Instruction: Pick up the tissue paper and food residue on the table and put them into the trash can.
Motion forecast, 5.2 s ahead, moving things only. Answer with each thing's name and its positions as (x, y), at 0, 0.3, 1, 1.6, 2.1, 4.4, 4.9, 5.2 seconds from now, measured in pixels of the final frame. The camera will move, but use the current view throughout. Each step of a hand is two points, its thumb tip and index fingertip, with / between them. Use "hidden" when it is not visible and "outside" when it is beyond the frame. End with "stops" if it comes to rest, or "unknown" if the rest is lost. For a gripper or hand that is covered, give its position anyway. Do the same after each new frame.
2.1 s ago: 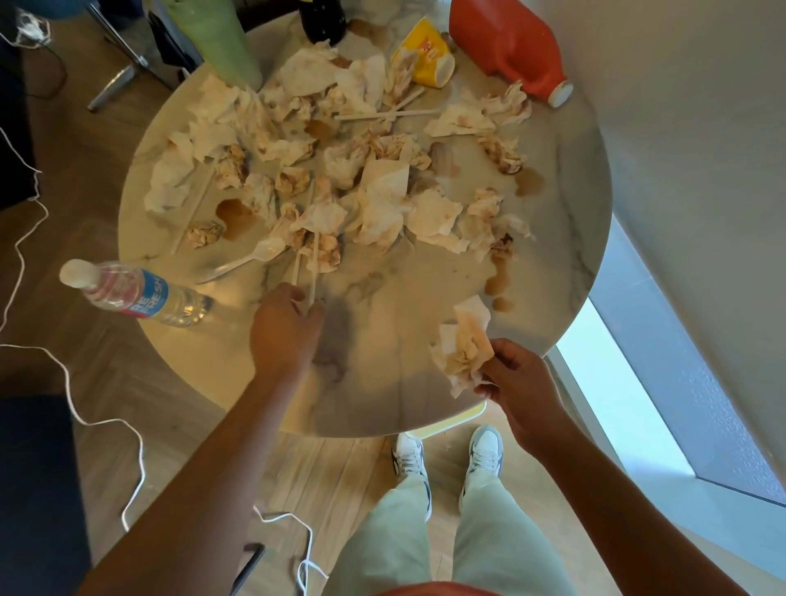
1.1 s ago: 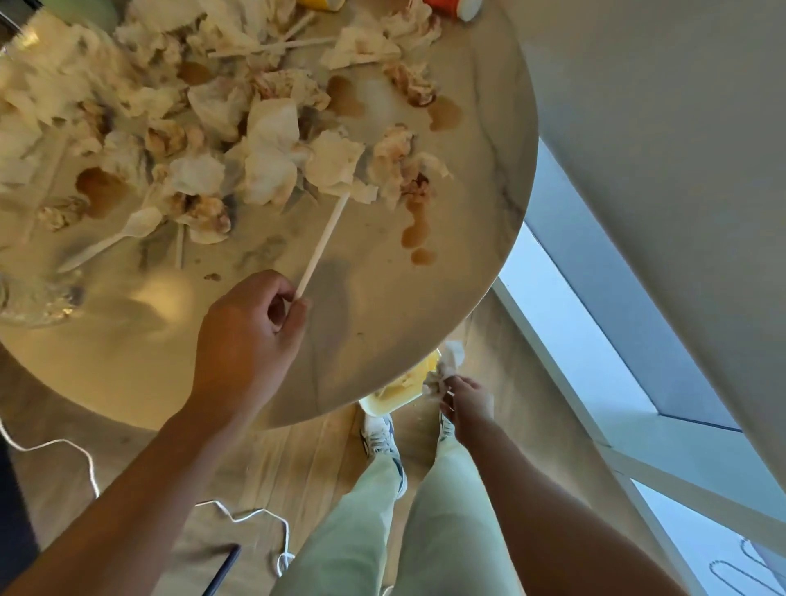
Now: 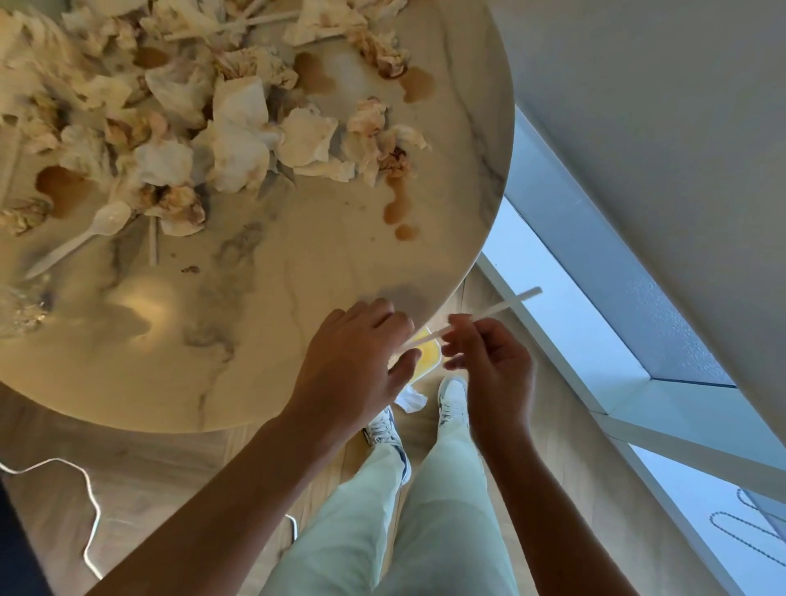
white plastic straw: (468, 320) (501, 353) hidden hidden hidden hidden hidden hidden
left hand: (412, 349)/(401, 339) (381, 329)/(373, 322) (338, 309)/(331, 309) (189, 238)/(180, 228) (185, 218)/(182, 225) unknown
right hand: (458, 323)/(446, 329) (504, 352)/(493, 357) (447, 335)/(439, 346) (424, 291)/(421, 304) (352, 266)/(350, 270) (416, 363)/(414, 366) unknown

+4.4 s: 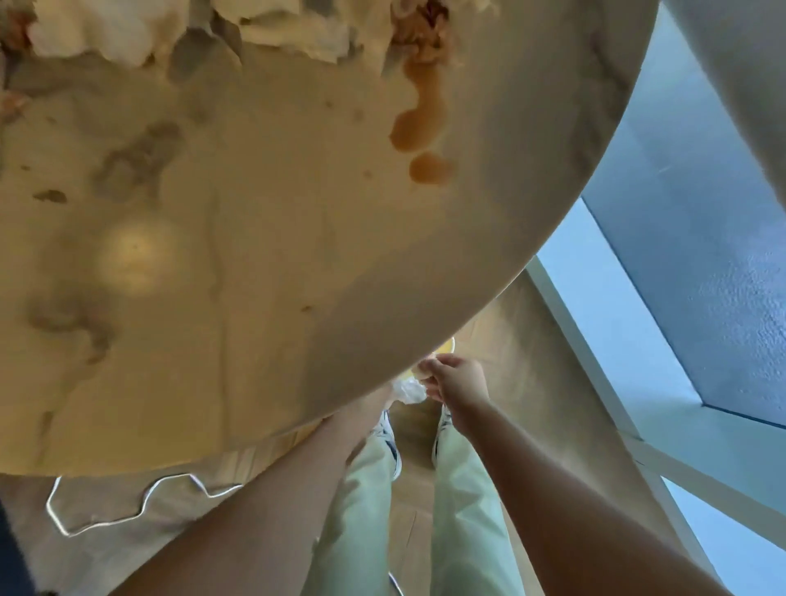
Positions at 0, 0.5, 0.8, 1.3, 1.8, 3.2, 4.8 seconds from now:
large folded white tissue: (129, 22) (129, 22) (129, 22) (129, 22) (129, 22) (369, 215) (465, 374)
flat crumpled white tissue: (289, 21) (289, 21) (289, 21) (289, 21) (289, 21) (289, 21) (421, 379)

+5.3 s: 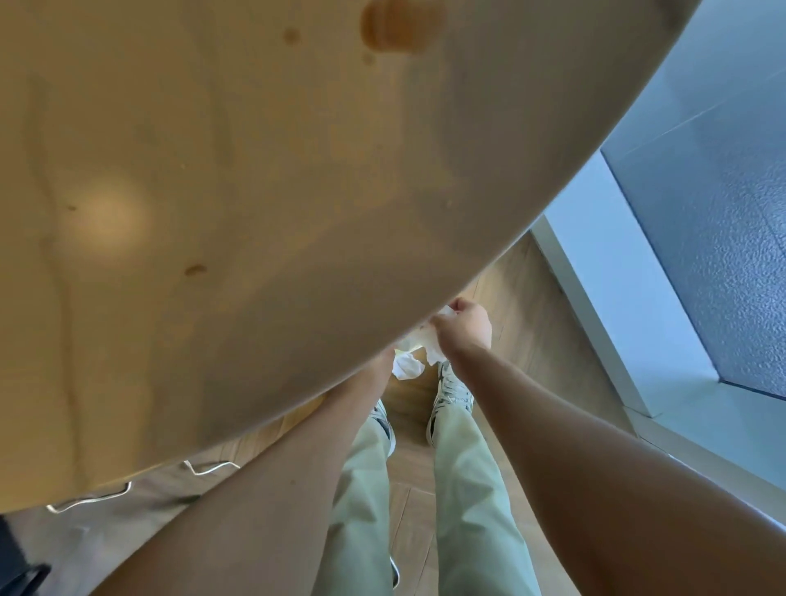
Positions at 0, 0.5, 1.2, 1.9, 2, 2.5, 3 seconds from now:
right hand: (435, 314)/(433, 311) (426, 339)/(432, 319) (504, 383)/(496, 353) outside outside outside unknown

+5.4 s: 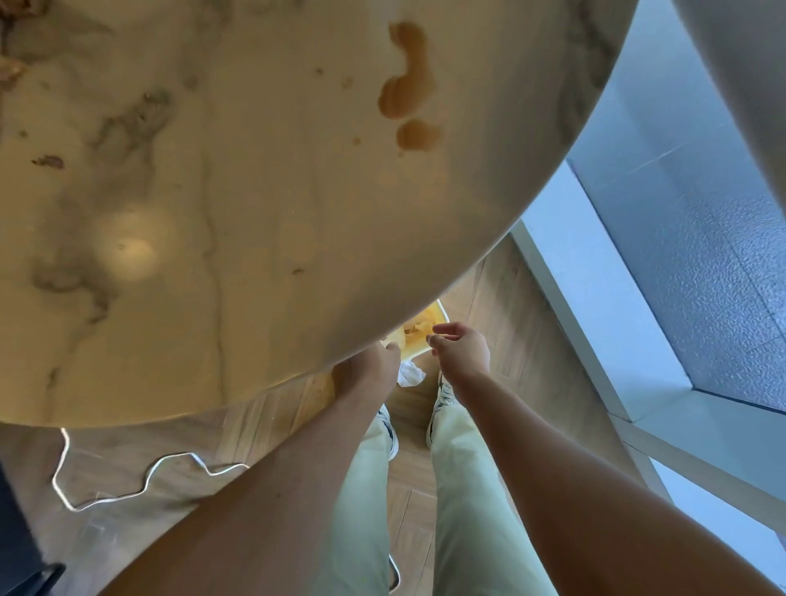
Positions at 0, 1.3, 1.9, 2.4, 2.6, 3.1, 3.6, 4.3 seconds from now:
small stained tissue: outside outside outside outside outside outside (205, 50) (562, 340)
crumpled white tissue wad: outside outside outside outside outside outside outside (468, 401)
left hand: (387, 339)/(382, 338) (86, 216)/(74, 244) outside outside outside outside outside (477, 441)/(456, 442)
right hand: (429, 338)/(429, 330) (132, 212)/(92, 199) outside outside outside outside (195, 61)/(195, 50) (560, 344)/(558, 344)

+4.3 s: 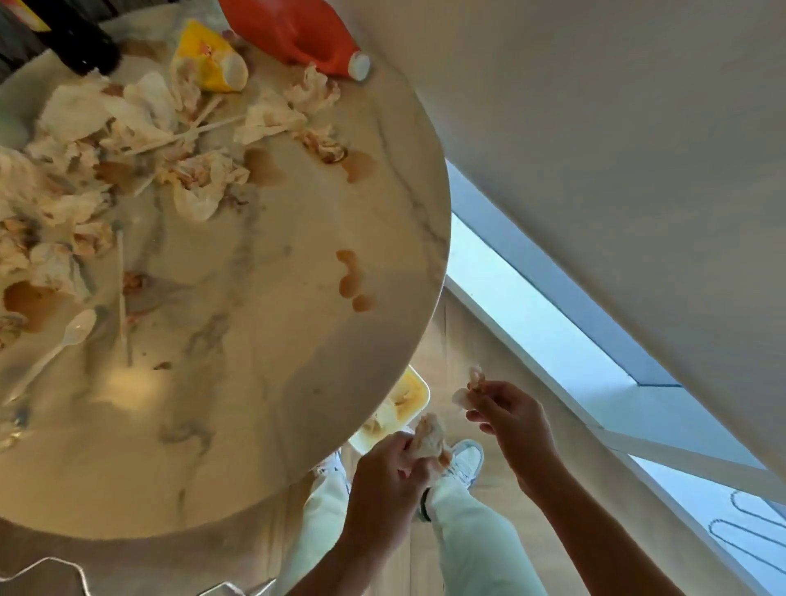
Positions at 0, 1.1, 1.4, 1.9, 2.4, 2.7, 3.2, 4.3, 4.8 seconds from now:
white plastic spoon: (53, 353) (53, 353) (53, 353) (53, 353) (53, 353) (66, 339) (86, 318) (62, 311) (259, 420)
white plastic straw: (124, 297) (124, 297) (124, 297) (124, 297) (124, 297) (124, 297) (124, 297) (88, 316) (303, 413)
left hand: (437, 460)/(428, 465) (383, 423)/(369, 419) (395, 442)/(387, 428) (298, 480)/(304, 460) (157, 438)/(152, 448) (39, 359)/(57, 343) (38, 315)/(53, 306) (33, 315)/(31, 314) (244, 433)/(229, 432)
right hand: (468, 391)/(467, 392) (404, 408)/(412, 400) (404, 418)/(411, 410) (333, 456)/(332, 448) (244, 459)/(245, 446) (185, 429)/(187, 420) (105, 359)/(110, 363) (70, 317)/(66, 338) (286, 428)/(280, 448)

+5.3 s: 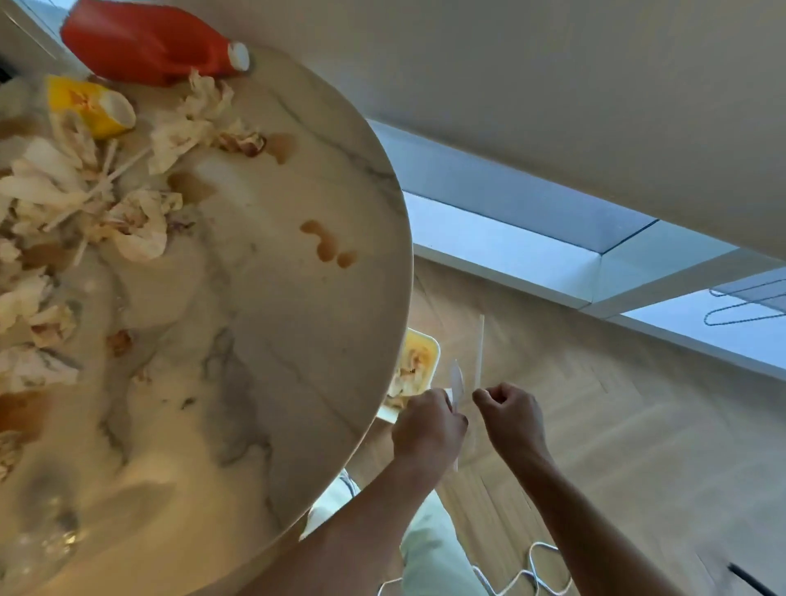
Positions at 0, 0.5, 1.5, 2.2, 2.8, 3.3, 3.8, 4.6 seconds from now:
white plastic spoon: (457, 403) (409, 383) hidden hidden hidden hidden hidden hidden
white plastic straw: (478, 381) (439, 380) hidden hidden hidden hidden hidden hidden
brown-stained tissue ball: (7, 455) (7, 455) (7, 455) (7, 455) (24, 443) outside outside (321, 395)
lightly stained crumpled tissue: (34, 369) (34, 369) (34, 369) (34, 369) (34, 369) (22, 369) (49, 366) (365, 377)
left hand: (459, 409)/(452, 410) (410, 390)/(406, 393) (450, 392)/(437, 380) (113, 411)/(110, 407) outside outside outside (312, 401)/(295, 420)
right hand: (477, 389)/(483, 407) (438, 393)/(441, 403) (449, 387)/(447, 390) (210, 393)/(207, 396) (97, 430)/(98, 427) (10, 374)/outside (16, 364)/(19, 361) (357, 387)/(354, 382)

